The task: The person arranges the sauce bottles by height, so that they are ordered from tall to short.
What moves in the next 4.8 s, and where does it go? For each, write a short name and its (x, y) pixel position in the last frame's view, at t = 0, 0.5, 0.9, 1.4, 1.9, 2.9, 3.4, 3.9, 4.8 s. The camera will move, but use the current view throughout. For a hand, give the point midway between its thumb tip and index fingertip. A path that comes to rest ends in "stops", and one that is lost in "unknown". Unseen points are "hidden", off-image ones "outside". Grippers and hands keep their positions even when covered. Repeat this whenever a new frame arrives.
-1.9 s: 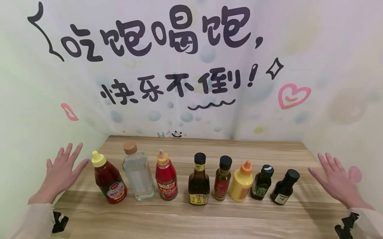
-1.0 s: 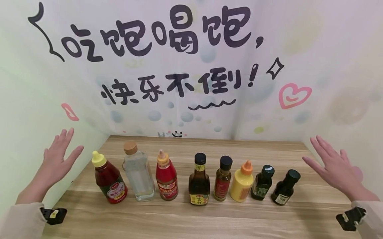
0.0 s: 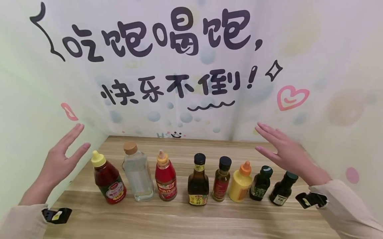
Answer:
left hand: (85, 135) (95, 138) (101, 139) (102, 142) (102, 146) (104, 151) (107, 155) (108, 157) (108, 160)
right hand: (255, 139) (230, 132) (209, 131) (182, 127) (157, 124) (125, 138) (122, 143) (125, 149) (126, 150)

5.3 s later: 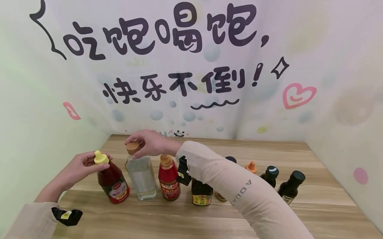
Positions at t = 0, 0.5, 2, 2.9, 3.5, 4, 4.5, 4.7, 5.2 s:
clear bottle with brown cap: (142, 174) (142, 174) (140, 170) (149, 147) stops
right hand: (129, 151) (129, 151) (131, 147) (141, 126) (142, 127) (141, 127) (140, 126) (140, 125) (141, 120)

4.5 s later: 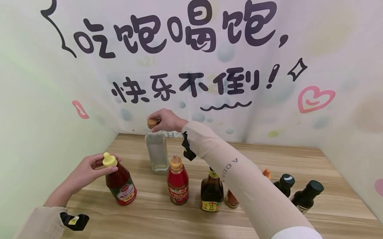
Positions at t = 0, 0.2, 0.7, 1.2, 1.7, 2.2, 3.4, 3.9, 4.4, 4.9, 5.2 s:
right hand: (149, 127) (150, 126) (151, 121) (156, 111) (172, 121) (193, 133) (210, 168) stops

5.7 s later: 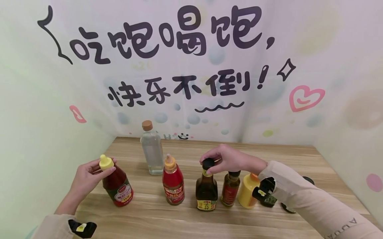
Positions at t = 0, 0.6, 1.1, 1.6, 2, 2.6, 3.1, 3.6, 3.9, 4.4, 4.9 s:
dark red sauce bottle with yellow cap: (117, 183) (121, 173) (138, 168) (152, 164) (160, 161) (172, 151) (176, 151) stops
left hand: (113, 162) (118, 152) (138, 150) (153, 145) (164, 143) (174, 136) (179, 136) stops

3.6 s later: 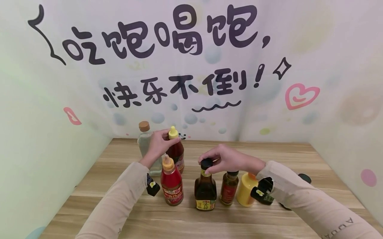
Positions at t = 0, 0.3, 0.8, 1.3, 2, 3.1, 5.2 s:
left hand: (178, 136) (179, 136) (180, 136) (178, 136) (179, 136) (169, 129) (174, 162)

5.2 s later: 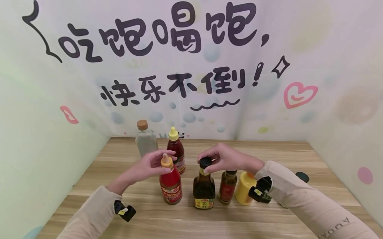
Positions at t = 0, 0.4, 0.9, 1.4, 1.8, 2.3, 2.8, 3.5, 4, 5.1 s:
red ketchup bottle with orange cap: (171, 181) (171, 181) (171, 181) (171, 182) (173, 179) (171, 176) (173, 170) (184, 161) (190, 157) (197, 155)
left hand: (173, 161) (173, 165) (173, 166) (175, 167) (176, 165) (173, 159) (177, 152) (188, 142) (194, 138) (202, 138)

